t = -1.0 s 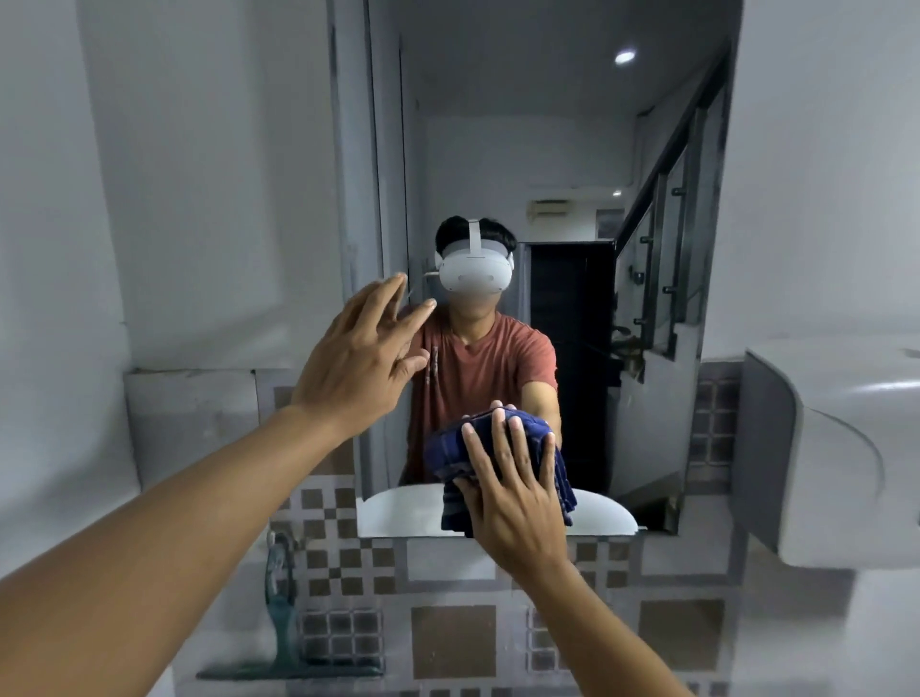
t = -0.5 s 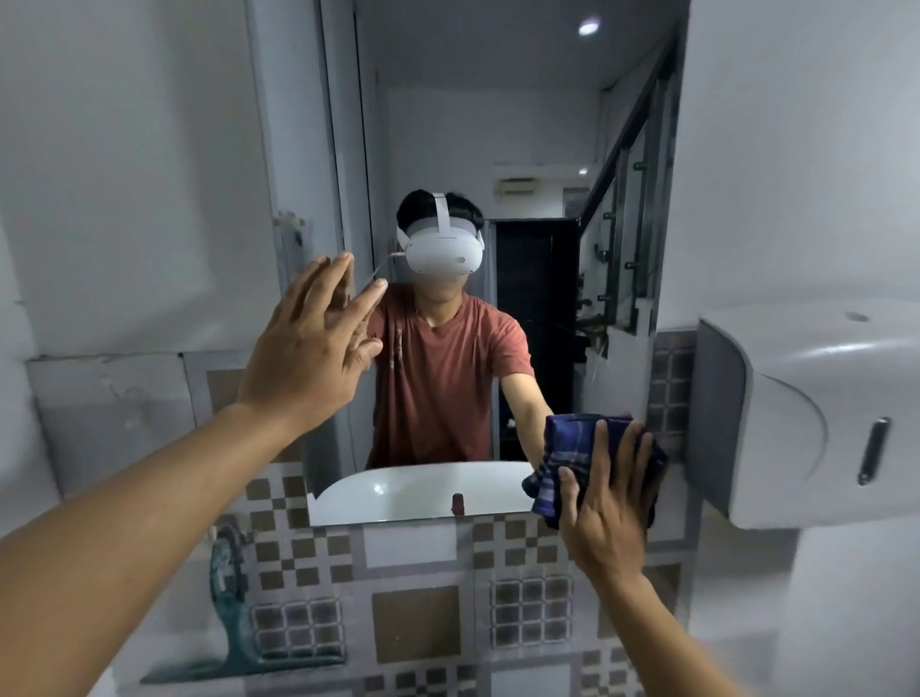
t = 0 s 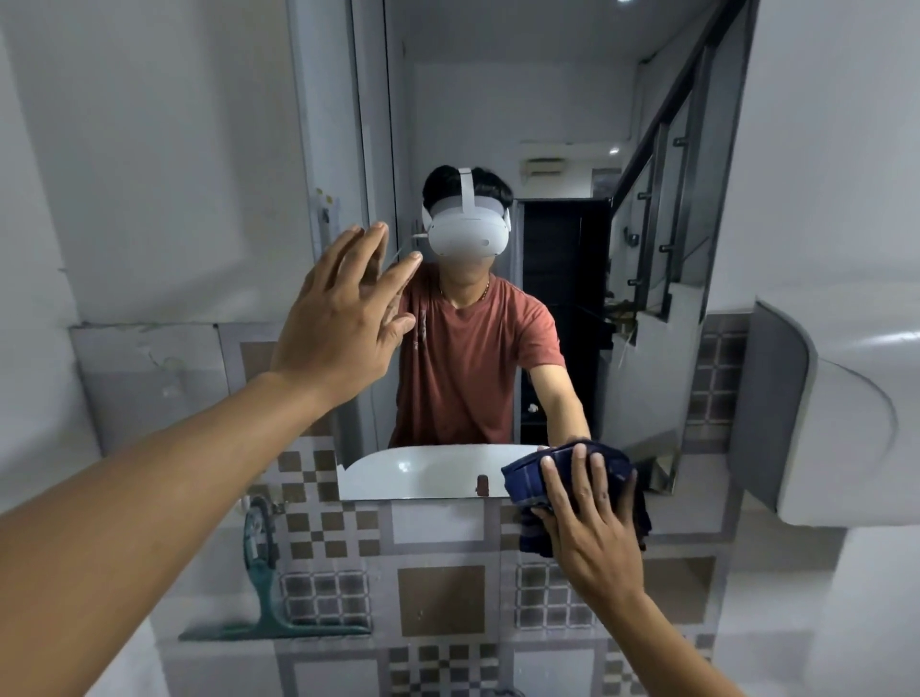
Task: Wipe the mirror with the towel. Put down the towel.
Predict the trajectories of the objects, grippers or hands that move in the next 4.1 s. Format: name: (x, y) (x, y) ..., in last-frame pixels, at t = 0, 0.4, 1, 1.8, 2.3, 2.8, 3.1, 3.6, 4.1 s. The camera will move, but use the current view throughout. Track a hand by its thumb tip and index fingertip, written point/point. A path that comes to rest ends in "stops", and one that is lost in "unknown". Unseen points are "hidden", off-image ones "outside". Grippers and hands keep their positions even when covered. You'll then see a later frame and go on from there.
dark blue plaid towel: (576, 493) (483, 488) (377, 490) (298, 497) (143, 401) (139, 352) (148, 366) (145, 384) (158, 405)
left hand: (403, 313)/(402, 249) (393, 313)/(401, 249) (395, 323)/(401, 254) (277, 448)/(285, 446) (121, 310)/(123, 301) (104, 292)/(93, 274) (108, 301)/(81, 275) (100, 329)/(111, 300) (119, 354)/(149, 333)
right hand: (547, 502)/(555, 451) (473, 508)/(439, 460) (339, 528)/(319, 486) (334, 426)/(304, 380) (221, 382)/(208, 276) (198, 330)/(160, 267) (200, 347)/(175, 288) (177, 362)/(157, 314) (190, 365)/(167, 357)

